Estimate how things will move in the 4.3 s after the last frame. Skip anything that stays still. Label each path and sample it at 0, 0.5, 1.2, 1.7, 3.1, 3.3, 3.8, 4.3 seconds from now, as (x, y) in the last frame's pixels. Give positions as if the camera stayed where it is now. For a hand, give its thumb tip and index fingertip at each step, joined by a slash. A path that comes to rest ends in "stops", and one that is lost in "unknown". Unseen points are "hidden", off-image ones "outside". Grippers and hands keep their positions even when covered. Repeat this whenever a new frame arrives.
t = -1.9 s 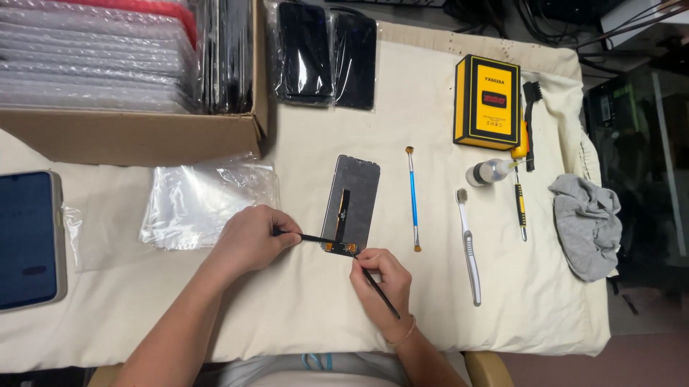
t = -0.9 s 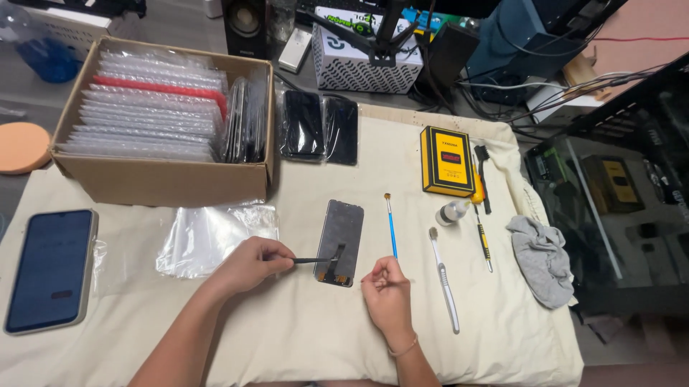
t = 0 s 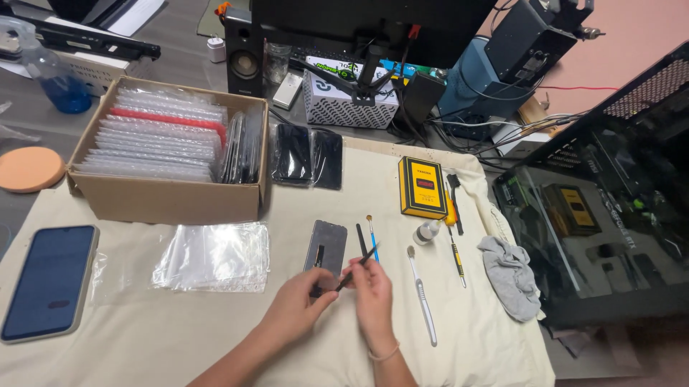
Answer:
black pointed tweezers: (356, 268) (389, 267) (390, 274) stops
small needle-tip squeeze bottle: (426, 232) (426, 232) (426, 232) (428, 229) (366, 225) (367, 229) (367, 225) (354, 221)
left hand: (333, 295)/(334, 288) (331, 284)/(315, 253) (320, 299)/(305, 266) (321, 293)/(306, 266) (313, 290)/(304, 262) (314, 295)/(305, 266) (311, 294)/(306, 264) (308, 294)/(305, 265)
right hand: (357, 265)/(351, 264) (384, 263)/(394, 257) (331, 282)/(341, 272) (414, 233)/(434, 225) (373, 228)/(364, 216) (374, 232)/(365, 221) (374, 229)/(365, 216) (360, 227)/(351, 213)

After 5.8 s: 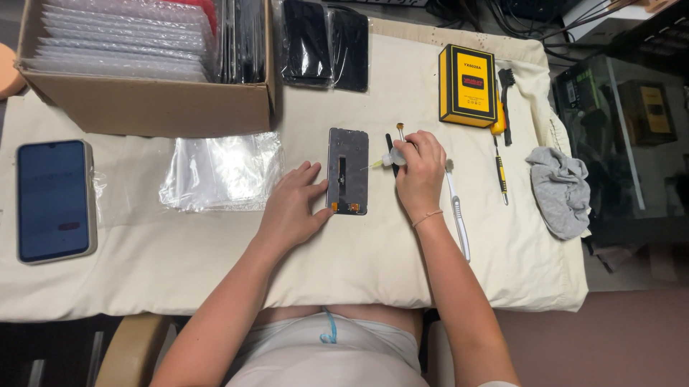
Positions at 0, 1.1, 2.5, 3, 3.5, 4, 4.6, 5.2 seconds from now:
small needle-tip squeeze bottle: (401, 157) (478, 165) (470, 167) stops
blue double-ended brush: (405, 154) (405, 154) (400, 159) (394, 145) (403, 144) (394, 140) (405, 131) (395, 143)
left hand: (332, 214)/(328, 183) (332, 212)/(327, 181) (324, 214)/(326, 167) stops
right hand: (407, 158)/(396, 146) (458, 167)/(491, 156) (398, 182)/(404, 172) (384, 147)/(379, 142) (387, 146)/(382, 149) (375, 145)/(367, 150) (392, 135)/(378, 141) (378, 153)/(369, 167)

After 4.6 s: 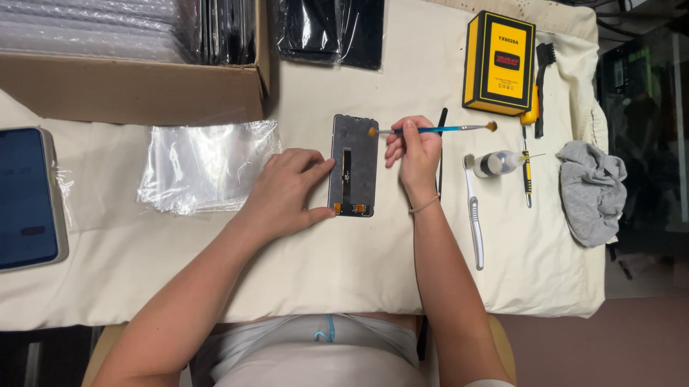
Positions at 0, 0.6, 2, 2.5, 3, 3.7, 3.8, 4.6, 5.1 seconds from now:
blue double-ended brush: (431, 129) (417, 144) (411, 180) (408, 156) (411, 153) (391, 125) (396, 122) (379, 157) (378, 185)
right hand: (409, 122)/(393, 129) (392, 143)/(381, 158) (387, 179)/(378, 195) (382, 156)/(372, 169) (386, 150)/(375, 164) (368, 122)/(356, 142) (372, 117)/(359, 131) (353, 167)/(346, 186) (351, 186)/(345, 201)

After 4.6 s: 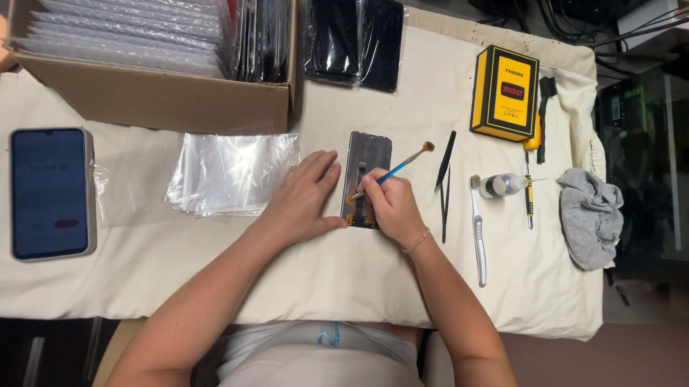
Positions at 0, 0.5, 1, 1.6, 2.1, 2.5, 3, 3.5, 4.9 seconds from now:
blue double-ended brush: (392, 172) (390, 198) (397, 161) (403, 138) (424, 144) (425, 187) (432, 165) (435, 166) (430, 185)
left hand: (347, 226)/(337, 167) (348, 226)/(338, 167) (348, 226)/(339, 167) (347, 227)/(346, 171) (349, 228)/(349, 175) (348, 228)/(350, 173) stops
right hand: (367, 180)/(359, 197) (364, 197)/(358, 211) (374, 156)/(364, 172) (379, 137)/(370, 154) (401, 135)/(389, 145) (399, 183)/(389, 194) (409, 159)/(396, 172) (413, 151)/(397, 159) (397, 178)/(387, 190)

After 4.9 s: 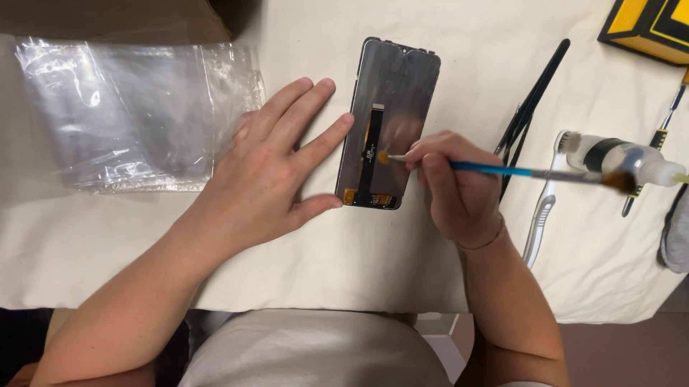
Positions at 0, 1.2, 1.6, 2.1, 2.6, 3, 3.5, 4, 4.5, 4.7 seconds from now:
blue double-ended brush: (490, 169) (499, 148) (493, 124) (483, 93) (453, 128) (432, 208) (434, 118) (519, 97) (473, 196) (466, 196)
left hand: (340, 205)/(350, 119) (337, 201)/(362, 130) (337, 203)/(348, 119) (336, 203)/(346, 117) (338, 203)/(339, 117) stops
right hand: (433, 148)/(412, 161) (458, 118)/(434, 111) (456, 95)/(430, 84) (428, 74)/(398, 81) (408, 101)/(383, 97) (387, 185)/(365, 180) (387, 99)/(367, 100) (482, 71)/(454, 69) (435, 178)/(415, 183) (420, 183)/(405, 186)

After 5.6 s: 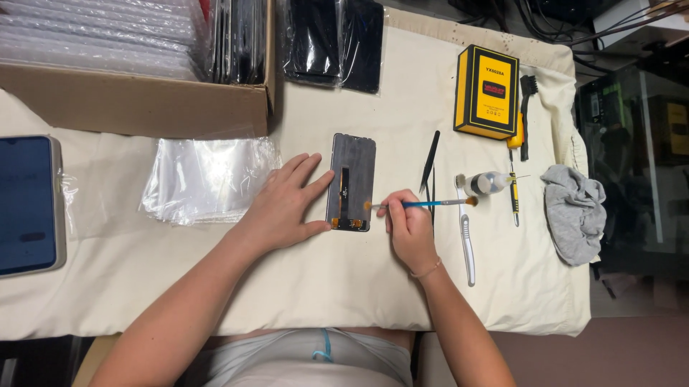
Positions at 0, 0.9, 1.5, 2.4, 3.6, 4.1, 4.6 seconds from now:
blue double-ended brush: (420, 203) (413, 159) (400, 159) (408, 155) (411, 181) (413, 189) (408, 183)
right hand: (393, 196)/(383, 207) (389, 151)/(375, 158) (377, 147)/(367, 147) (387, 144)/(374, 147) (387, 174)/(374, 183) (395, 198)/(412, 227) (373, 200)/(371, 200)

